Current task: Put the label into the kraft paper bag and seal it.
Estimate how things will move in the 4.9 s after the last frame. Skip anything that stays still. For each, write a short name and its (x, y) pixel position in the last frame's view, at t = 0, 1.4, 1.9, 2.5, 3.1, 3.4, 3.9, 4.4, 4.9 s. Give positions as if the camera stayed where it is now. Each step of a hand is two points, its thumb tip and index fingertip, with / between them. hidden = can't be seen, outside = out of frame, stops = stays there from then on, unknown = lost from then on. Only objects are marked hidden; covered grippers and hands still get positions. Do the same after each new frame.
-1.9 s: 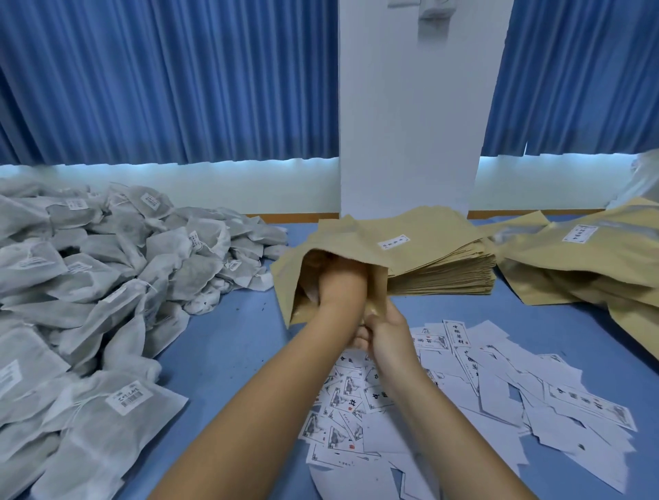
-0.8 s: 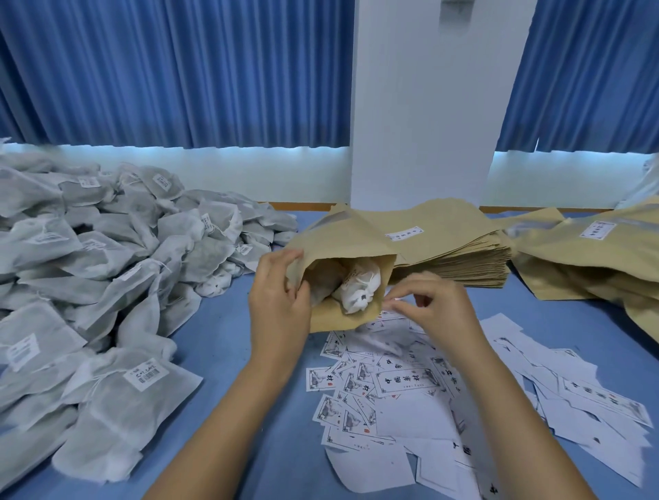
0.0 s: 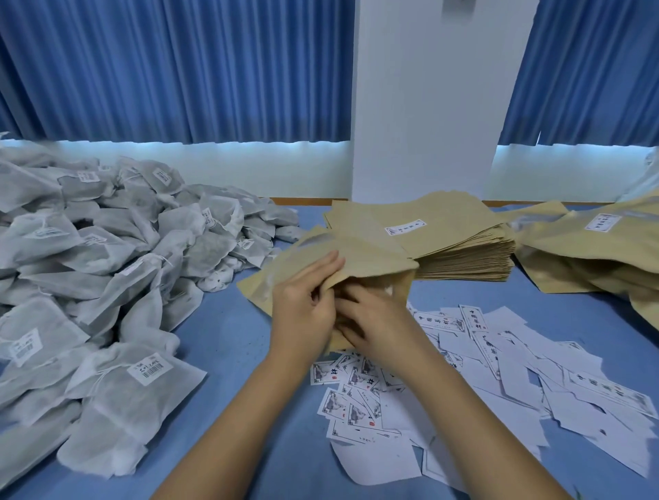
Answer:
kraft paper bag: (329, 263) (302, 309) (359, 247) (352, 260) (359, 270) (369, 265) (376, 268) (380, 265) (372, 264)
left hand: (319, 288)/(339, 258) (390, 368)/(376, 367) (338, 279)/(344, 272) (345, 297)/(345, 290) (362, 310)/(364, 304) (340, 308)/(341, 310) (353, 312)/(353, 322) (354, 308)/(356, 315) (341, 299)/(343, 308)
right hand: (340, 323)/(328, 307) (383, 313)/(378, 317) (400, 272)/(401, 275) (404, 284)/(407, 278) (377, 304)/(378, 296) (382, 298)/(388, 288) (356, 319)/(364, 324) (380, 307)/(388, 302) (413, 295)/(419, 295)

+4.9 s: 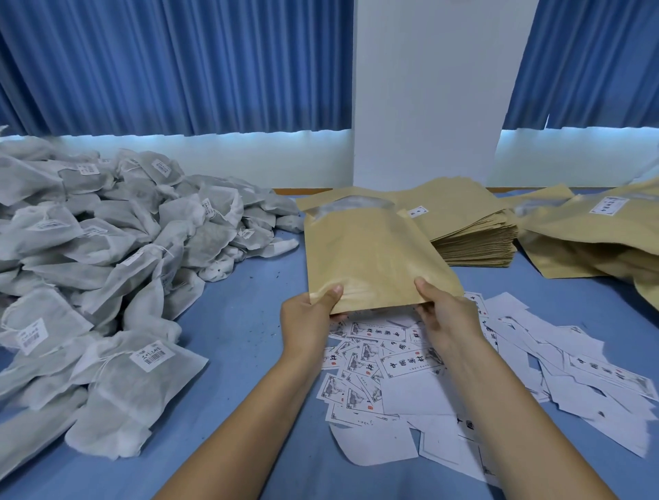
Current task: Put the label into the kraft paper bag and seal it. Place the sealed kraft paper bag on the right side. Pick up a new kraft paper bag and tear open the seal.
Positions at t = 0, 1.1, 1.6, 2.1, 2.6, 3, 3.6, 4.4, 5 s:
kraft paper bag: (373, 253) (376, 255) (430, 225) outside (642, 181) stops
kraft paper bag: (443, 206) (443, 206) (443, 206) (443, 206) (443, 206) (432, 210) (355, 312) (389, 237) (365, 221)
left hand: (340, 286)/(342, 295) (343, 290)/(345, 303) (412, 240)/(432, 236) outside (439, 245)/(434, 211) (376, 265)/(389, 254) (291, 259)/(296, 254) (294, 241)/(297, 241) (340, 277)/(343, 272)
right hand: (412, 281)/(419, 281) (452, 279)/(453, 287) (489, 240)/(455, 244) outside (564, 279)/(559, 280) (436, 267)/(424, 276) (476, 230)/(401, 267) (428, 252)/(431, 249) (402, 241)/(380, 238)

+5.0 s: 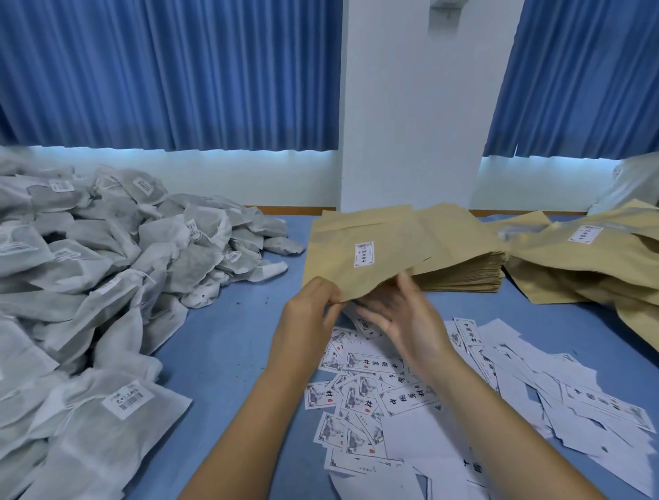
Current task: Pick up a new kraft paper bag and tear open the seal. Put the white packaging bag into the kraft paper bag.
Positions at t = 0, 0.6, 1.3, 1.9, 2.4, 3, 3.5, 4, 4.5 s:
kraft paper bag: (369, 253) (358, 252) (358, 253) (356, 259) (350, 271) (329, 264) (310, 279) (337, 273) (351, 266)
bunch of white sachets: (108, 433) (108, 433) (108, 433) (108, 433) (108, 433) (108, 433) (190, 390) (247, 376) (258, 373)
left hand: (336, 305)/(339, 300) (365, 308)/(356, 287) (361, 307)/(360, 291) (357, 305)/(356, 297) (336, 316)/(365, 283) (300, 314)/(288, 295) (228, 389)/(228, 371) (255, 370)/(236, 319) (318, 362)/(283, 331)
right hand: (402, 270)/(376, 265) (380, 290)/(369, 276) (381, 290)/(368, 279) (370, 307)/(365, 313) (377, 308)/(374, 317) (360, 309)/(334, 297) (348, 313)/(330, 308) (361, 319)/(347, 307) (362, 309)/(349, 303)

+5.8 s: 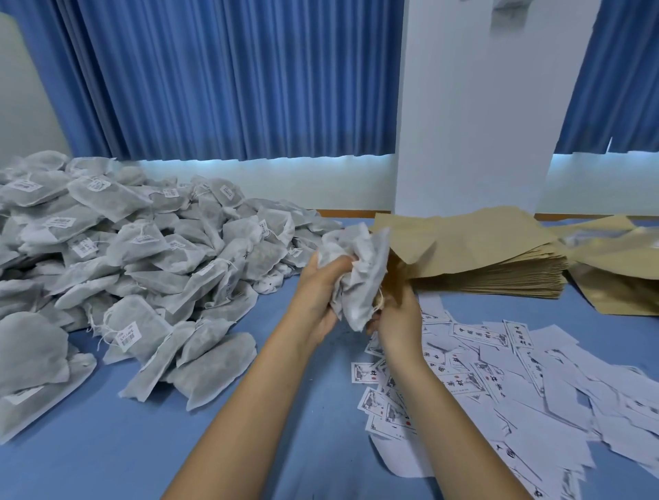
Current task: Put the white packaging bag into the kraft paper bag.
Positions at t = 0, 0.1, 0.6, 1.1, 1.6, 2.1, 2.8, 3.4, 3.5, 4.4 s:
kraft paper bag: (404, 258) (416, 258) (359, 263) (355, 268) (359, 267) (358, 265) (336, 254) (359, 254) (344, 251) (343, 275)
bunch of white sachets: (356, 273) (371, 268) (354, 282) (341, 292) (342, 296) (345, 290) hidden hidden hidden hidden
bunch of white sachets: (216, 369) (216, 369) (216, 369) (226, 344) (238, 349) (311, 332) (331, 286) (345, 254) (334, 251) (359, 289)
white sachet with barcode tag: (158, 361) (158, 361) (158, 361) (157, 382) (179, 362) stops
left hand: (361, 270)/(361, 243) (372, 273)/(376, 251) (363, 305)/(352, 329) (247, 355)/(220, 323) (266, 356)/(237, 325) (329, 321)/(302, 327) (334, 263)/(329, 252) (308, 242)/(311, 212) (302, 240)/(305, 236) (340, 279)/(345, 264)
right hand: (387, 287)/(380, 272) (380, 291)/(370, 286) (364, 321)/(360, 287) (370, 317)/(362, 295) (374, 317)/(364, 299) (369, 318)/(362, 302) (345, 320)/(329, 316) (363, 296)/(362, 295) (348, 303)/(350, 299) (378, 311)/(373, 308)

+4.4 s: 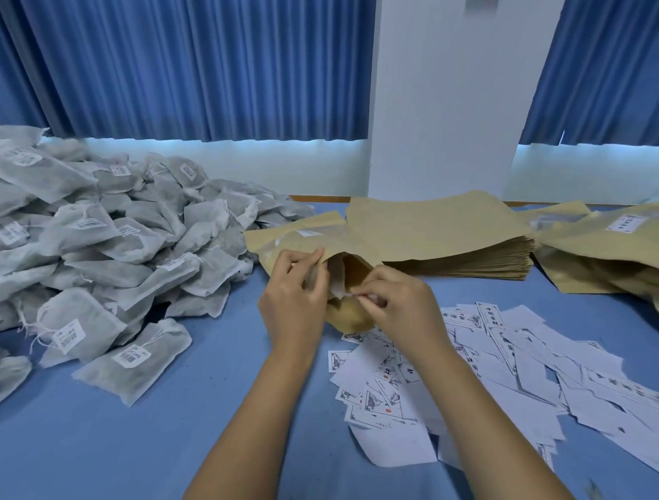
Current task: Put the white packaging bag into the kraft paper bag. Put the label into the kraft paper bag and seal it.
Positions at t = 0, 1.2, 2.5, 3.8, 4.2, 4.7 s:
kraft paper bag: (319, 260) (336, 265) (355, 262) (349, 261) (341, 264) (349, 266)
left hand: (316, 264)/(321, 248) (311, 276)/(329, 240) (348, 308)/(355, 258) (418, 302)/(407, 303) (324, 280)/(321, 269) (339, 295)/(339, 290)
right hand: (356, 296)/(351, 293) (368, 325)/(374, 347) (354, 314)/(347, 304) (398, 266)/(395, 259) (396, 277)/(396, 271) (394, 284)/(398, 284)

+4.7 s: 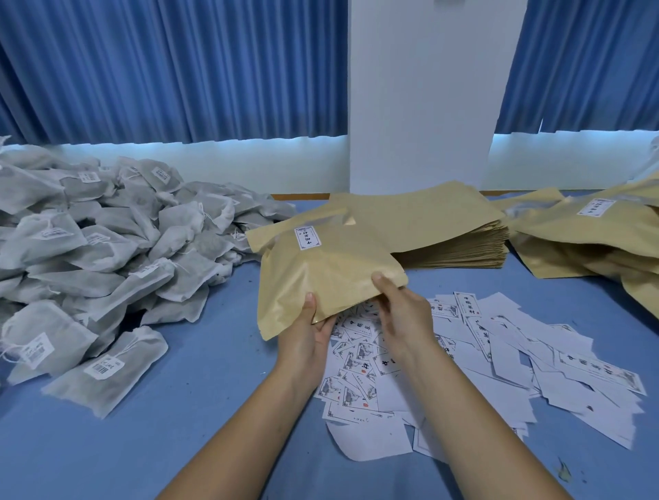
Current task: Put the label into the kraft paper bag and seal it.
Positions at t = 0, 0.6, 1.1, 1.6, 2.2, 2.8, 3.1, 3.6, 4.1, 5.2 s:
kraft paper bag: (324, 263) (333, 270) (346, 260) (357, 258) (352, 261) (352, 262) (349, 262) (355, 262) (351, 251) (319, 249)
left hand: (316, 293)/(316, 287) (327, 295)/(327, 290) (318, 296)/(320, 297) (338, 297)/(342, 298) (344, 310)/(346, 319) (341, 308)/(339, 323) (341, 306)/(337, 322) (343, 309)/(337, 321) (352, 313)/(345, 283) (326, 287)/(329, 291)
right hand: (370, 279)/(374, 278) (357, 295)/(362, 293) (363, 289)/(367, 287) (352, 295)/(355, 287) (362, 295)/(365, 291) (351, 304)/(354, 301) (358, 296)/(362, 292) (374, 290)/(381, 283) (360, 286)/(364, 275) (349, 276)/(340, 279)

